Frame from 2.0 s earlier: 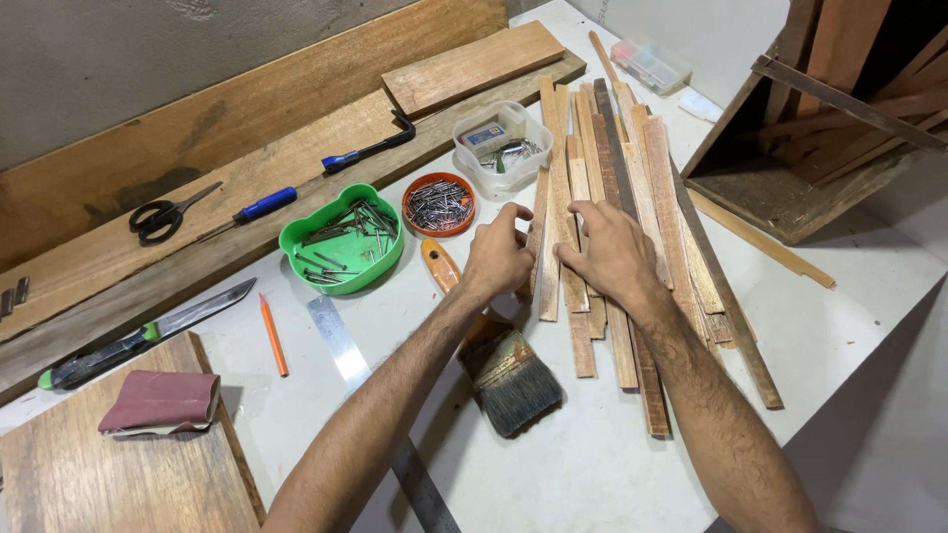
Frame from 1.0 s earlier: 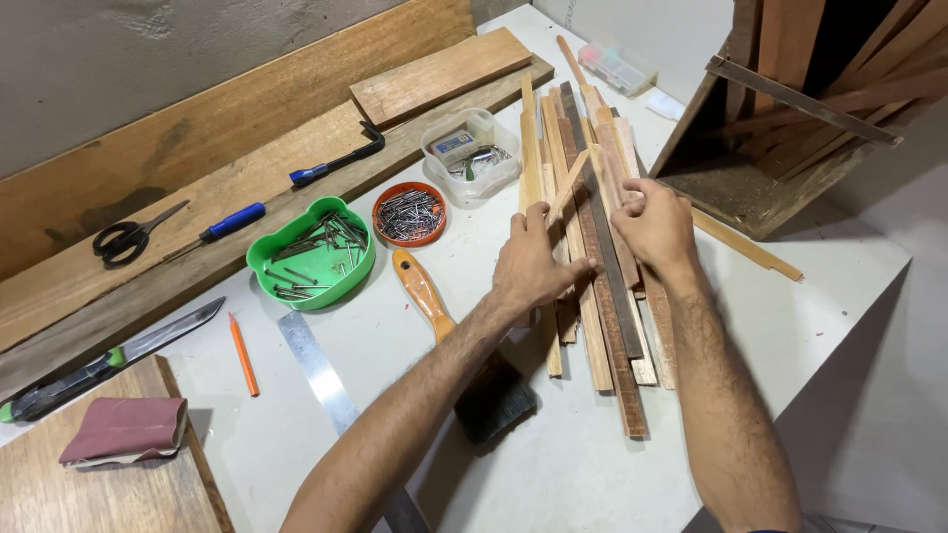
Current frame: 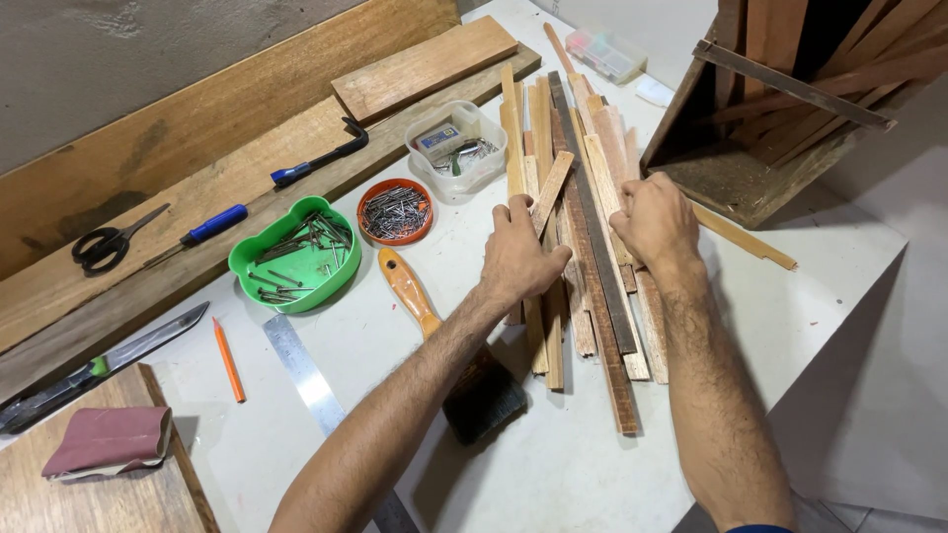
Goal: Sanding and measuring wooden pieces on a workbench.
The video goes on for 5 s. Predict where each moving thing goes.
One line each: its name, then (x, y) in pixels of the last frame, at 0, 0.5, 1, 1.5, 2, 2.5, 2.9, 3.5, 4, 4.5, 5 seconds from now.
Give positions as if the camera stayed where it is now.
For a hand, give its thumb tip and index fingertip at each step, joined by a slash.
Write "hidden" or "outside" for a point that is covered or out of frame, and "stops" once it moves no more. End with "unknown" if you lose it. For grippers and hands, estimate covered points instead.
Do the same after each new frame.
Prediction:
folded maroon sandpaper with white backing: (108, 443) (108, 443) (108, 443) (108, 443) (108, 443) (108, 443) (108, 443) (108, 443) (108, 443) (108, 443) (21, 456)
short pale speckled wood strip: hidden hidden hidden hidden hidden hidden (583, 148) (394, 235) (58, 461) outside outside
short pale speckled wood strip: hidden hidden hidden hidden (601, 199) (599, 188) (612, 168) (401, 287) (156, 499) outside outside
long reddish-brown wood strip: (597, 289) (605, 288) (571, 281) (564, 285) (555, 291) stops
left hand: (563, 254)/(522, 201) (581, 257)/(558, 207) (601, 265)/(597, 229) (572, 266)/(566, 214) (576, 257)/(581, 234) (596, 270)/(598, 225) (589, 256)/(585, 205) (385, 291)/(374, 271) (55, 491)/(88, 479) outside outside
right hand: (617, 224)/(629, 192) (610, 226)/(630, 187) (632, 212)/(633, 185) (609, 208)/(622, 188) (601, 217)/(625, 197) (607, 211)/(617, 201) (614, 184)/(620, 180) (406, 309)/(396, 291) (136, 506)/(123, 446) outside/(56, 509) outside

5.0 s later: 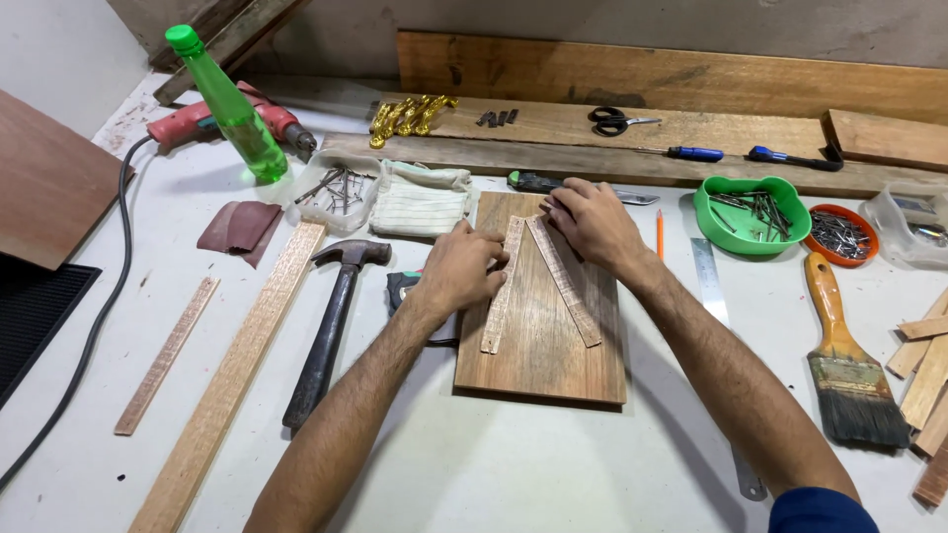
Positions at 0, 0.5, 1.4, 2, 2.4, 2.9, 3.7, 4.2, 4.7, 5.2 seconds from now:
folded maroon sandpaper with white backing: (557, 204) (524, 234) (510, 236) (526, 245) (528, 243) (527, 240) (516, 240) (527, 245) (529, 220) (525, 229)
left hand: (501, 274)/(502, 257) (500, 273)/(499, 259) (501, 280)/(493, 267) (507, 294)/(500, 277) (508, 286)/(492, 271) (504, 281)/(491, 265) (497, 280)/(491, 279) (501, 285)/(491, 290) (499, 279)/(501, 280) (507, 280)/(502, 265)
right hand: (550, 214)/(552, 198) (525, 244)/(517, 226) (511, 250)/(506, 229) (537, 252)/(520, 233) (535, 250)/(523, 234) (529, 254)/(524, 247) (527, 248)/(520, 244) (546, 254)/(536, 243) (524, 224)/(521, 217) (525, 235)/(526, 228)

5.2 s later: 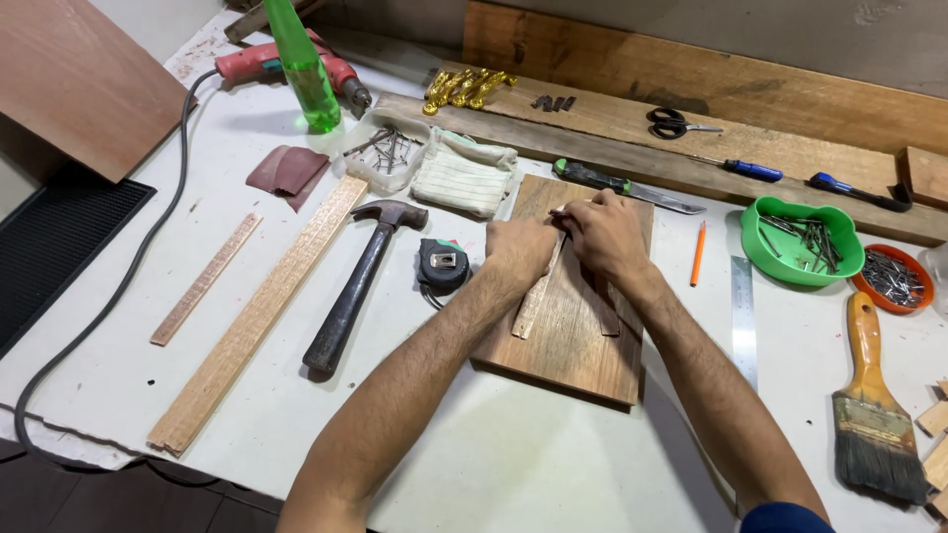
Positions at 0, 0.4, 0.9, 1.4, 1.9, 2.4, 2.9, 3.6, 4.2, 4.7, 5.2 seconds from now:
folded maroon sandpaper with white backing: (564, 218) (561, 208) (562, 206) (591, 184) (649, 189) (547, 215) (550, 203) (551, 198) (596, 219) stops
short pale speckled wood strip: (542, 277) (548, 273) (551, 272) (555, 266) (569, 245) (523, 225) (529, 233) (528, 242) (452, 222) (278, 268) (231, 276)
left hand: (539, 265)/(536, 249) (549, 249)/(547, 249) (549, 247)/(549, 246) (547, 262)/(538, 238) (532, 226)/(537, 216) (518, 234)/(515, 216) (516, 262)/(510, 229) (511, 271)/(510, 230) (449, 254)/(439, 224) (281, 282)/(269, 252) (231, 294)/(214, 266)
right hand: (565, 222)/(567, 216) (569, 216)/(560, 206) (567, 222)/(560, 212) (587, 196)/(586, 188) (642, 197)/(643, 183) (546, 222)/(542, 206) (551, 205)/(554, 203) (546, 199)/(553, 196) (490, 216)/(484, 176) (312, 245)/(298, 229) (286, 243)/(269, 234)

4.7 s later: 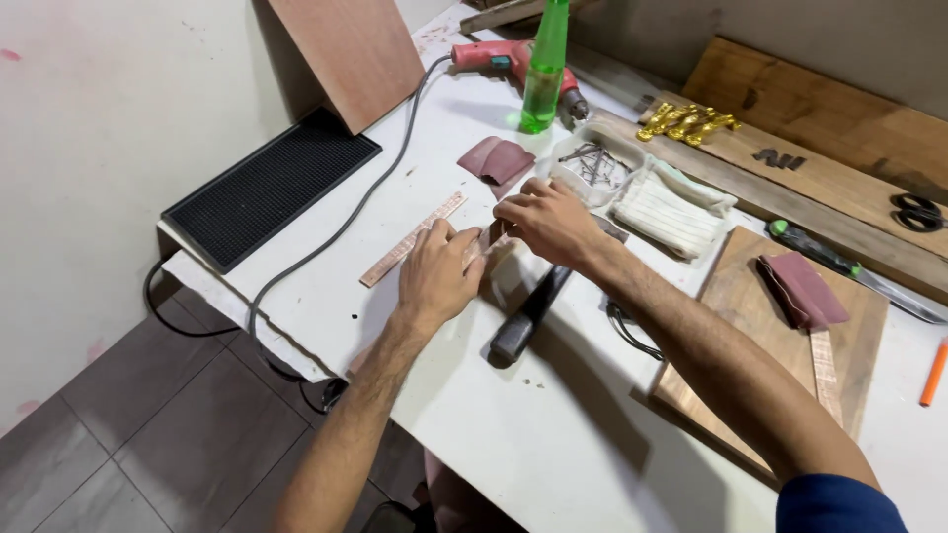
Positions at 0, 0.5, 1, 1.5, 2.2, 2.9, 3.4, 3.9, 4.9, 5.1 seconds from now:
folded maroon sandpaper with white backing: (803, 290) (803, 290) (803, 290) (803, 290) (803, 290) (803, 290) (778, 270) (868, 301) (843, 316) (873, 301)
short pale speckled wood strip: (486, 244) (436, 244) (439, 238) (444, 241) (448, 239) (413, 255) stops
short pale speckled wood strip: (824, 363) (824, 363) (824, 363) (824, 363) (824, 363) (824, 363) (824, 363) (826, 349) (813, 333) (816, 337)
left hand: (481, 258)/(475, 228) (423, 255)/(413, 227) (427, 250)/(424, 231) (427, 251)/(424, 237) (433, 251)/(430, 234) (541, 259)/(540, 241) (715, 326)/(714, 307) (852, 386)/(846, 364) (788, 330)/(805, 328) (770, 342)/(768, 332)
right hand: (507, 231)/(498, 213) (470, 222)/(458, 210) (469, 212)/(474, 202) (479, 204)/(484, 192) (481, 204)/(486, 192) (575, 239)/(578, 219) (753, 293)/(789, 251) (855, 314)/(864, 280) (826, 338)/(822, 321) (852, 316)/(848, 304)

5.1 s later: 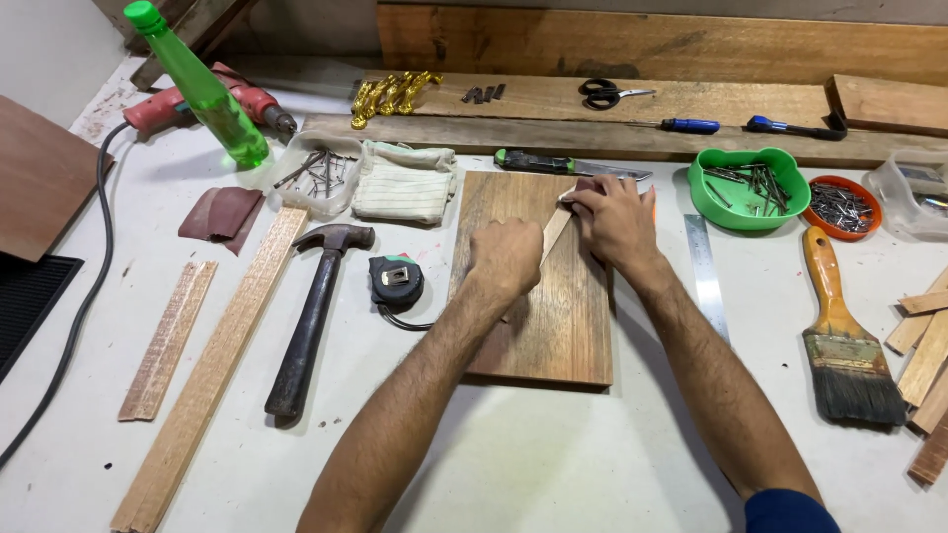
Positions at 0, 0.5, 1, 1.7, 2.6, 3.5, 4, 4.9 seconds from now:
folded maroon sandpaper with white backing: (581, 192) (578, 197) (561, 199) (566, 200) (547, 226) (553, 236) (537, 300) (534, 305)
short pale speckled wood strip: (545, 247) (541, 252) (523, 251) (520, 249) (513, 259) (488, 239) (494, 248) (493, 249)
left hand: (521, 267)/(519, 258) (539, 287)/(526, 271) (508, 257)/(518, 242) (500, 261)/(513, 254) (500, 266)/(511, 256) (493, 245)/(484, 249) (494, 249)/(495, 245) (498, 259)/(496, 251)
right hand: (573, 212)/(568, 203) (576, 216)/(568, 205) (555, 221)/(549, 206) (557, 219)/(554, 207) (544, 245)/(542, 229) (547, 243)/(538, 227) (548, 319)/(527, 303) (546, 319)/(527, 303)

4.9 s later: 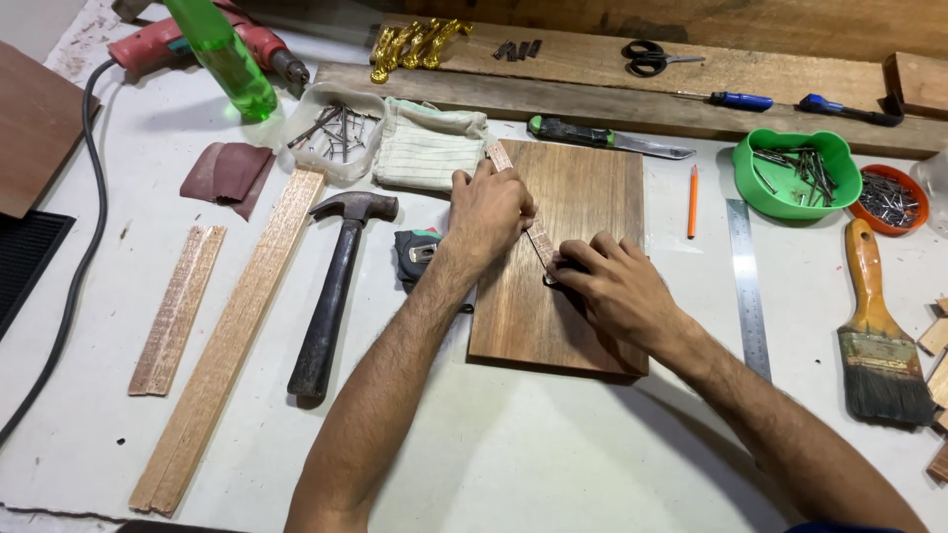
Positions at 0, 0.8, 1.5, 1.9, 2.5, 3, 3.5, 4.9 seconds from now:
folded maroon sandpaper with white backing: (566, 275) (559, 265) (559, 269) (574, 196) (607, 207) stops
short pale speckled wood strip: (526, 213) (525, 204) (519, 207) (533, 212) (488, 196) (228, 273) (215, 291) (258, 266)
left hand: (530, 225)/(528, 215) (529, 223)/(529, 217) (527, 233)/(523, 223) (530, 205)/(537, 201) (461, 202)/(479, 180) (231, 289)/(217, 259) (196, 303)/(191, 283) (244, 279)/(228, 257)
right hand: (577, 291)/(557, 273) (575, 286)/(552, 263) (567, 290)/(547, 270) (570, 199)/(569, 182) (491, 213)/(478, 191) (264, 258)/(240, 242) (257, 248)/(221, 239) (289, 237)/(267, 223)

